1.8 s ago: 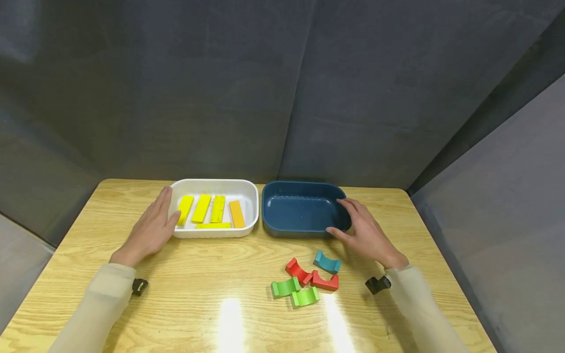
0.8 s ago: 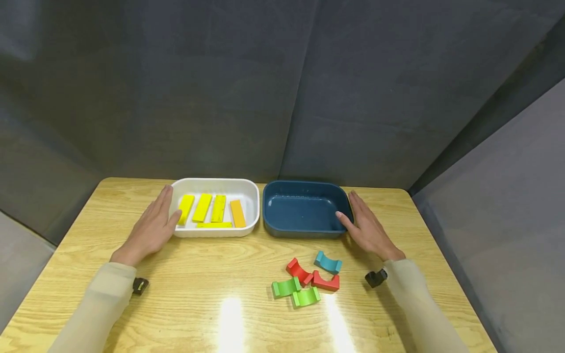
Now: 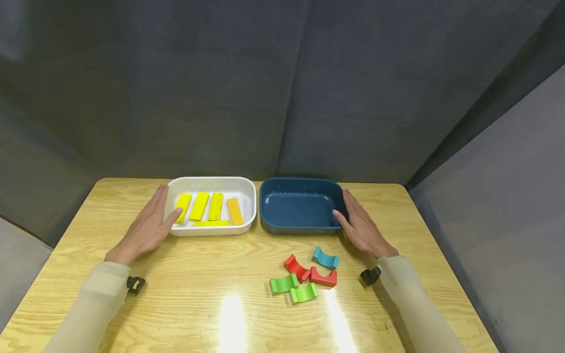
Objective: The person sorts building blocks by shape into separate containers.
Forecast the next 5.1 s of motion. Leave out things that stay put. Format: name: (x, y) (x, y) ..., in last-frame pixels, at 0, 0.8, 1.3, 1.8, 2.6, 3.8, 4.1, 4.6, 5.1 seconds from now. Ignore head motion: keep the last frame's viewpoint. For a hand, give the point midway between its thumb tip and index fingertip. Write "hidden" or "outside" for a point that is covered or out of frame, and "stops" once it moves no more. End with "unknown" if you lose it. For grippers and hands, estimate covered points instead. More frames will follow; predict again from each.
left hand: (185, 197) (199, 198) (237, 228) (270, 265) (287, 281) (285, 287) (284, 285) (280, 285) (274, 279)

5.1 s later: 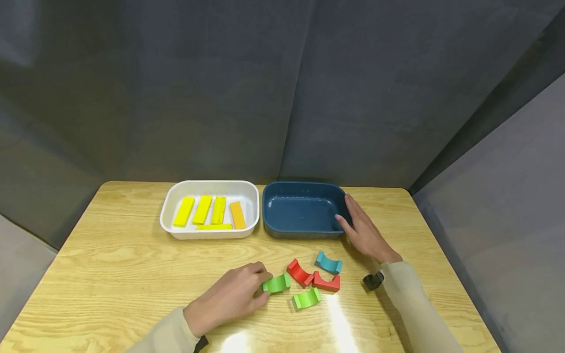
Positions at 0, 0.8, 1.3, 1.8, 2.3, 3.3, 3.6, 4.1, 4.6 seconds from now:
green arch block: (277, 283) (280, 261) (293, 238) (300, 222) (297, 216) (289, 222) (288, 215) stops
left hand: (277, 283) (282, 261) (294, 240) (302, 222) (298, 217) (300, 214) (299, 216) (298, 221) (298, 229)

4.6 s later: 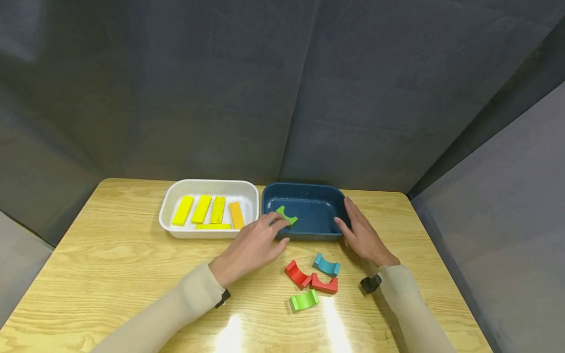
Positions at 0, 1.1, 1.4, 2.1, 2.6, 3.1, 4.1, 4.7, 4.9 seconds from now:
left hand: (297, 230) (296, 261) (296, 262) (299, 261) (302, 263) (302, 265) (299, 268) stops

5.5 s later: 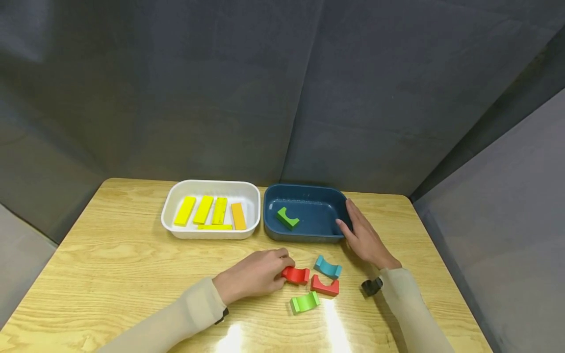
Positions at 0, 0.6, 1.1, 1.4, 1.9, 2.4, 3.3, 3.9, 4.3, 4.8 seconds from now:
red arch block: (296, 276) (297, 265) (298, 249) (301, 238) (305, 220) (308, 214) (311, 213) (312, 221) stops
left hand: (295, 270) (299, 265) (301, 250) (303, 239) (307, 221) (309, 215) (313, 214) (315, 215) (315, 217) (313, 219)

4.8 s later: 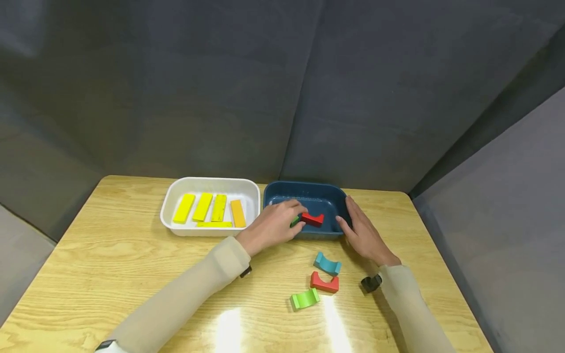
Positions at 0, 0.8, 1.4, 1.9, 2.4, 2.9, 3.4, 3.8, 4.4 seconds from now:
left hand: (313, 217) (311, 230) (308, 248) (309, 264) (312, 285) (310, 290) (313, 299) stops

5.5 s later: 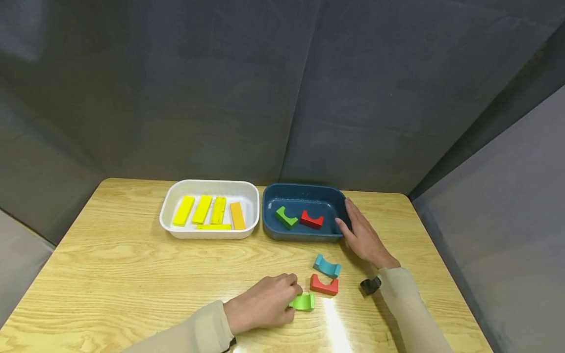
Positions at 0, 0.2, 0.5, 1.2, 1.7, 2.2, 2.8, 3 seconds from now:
lime green arch block: (301, 303) (299, 302) (297, 299) (292, 276) (294, 242) (297, 221) (298, 203) (300, 201)
left hand: (301, 299) (300, 299) (297, 296) (296, 275) (299, 244) (301, 220) (303, 204) (305, 203)

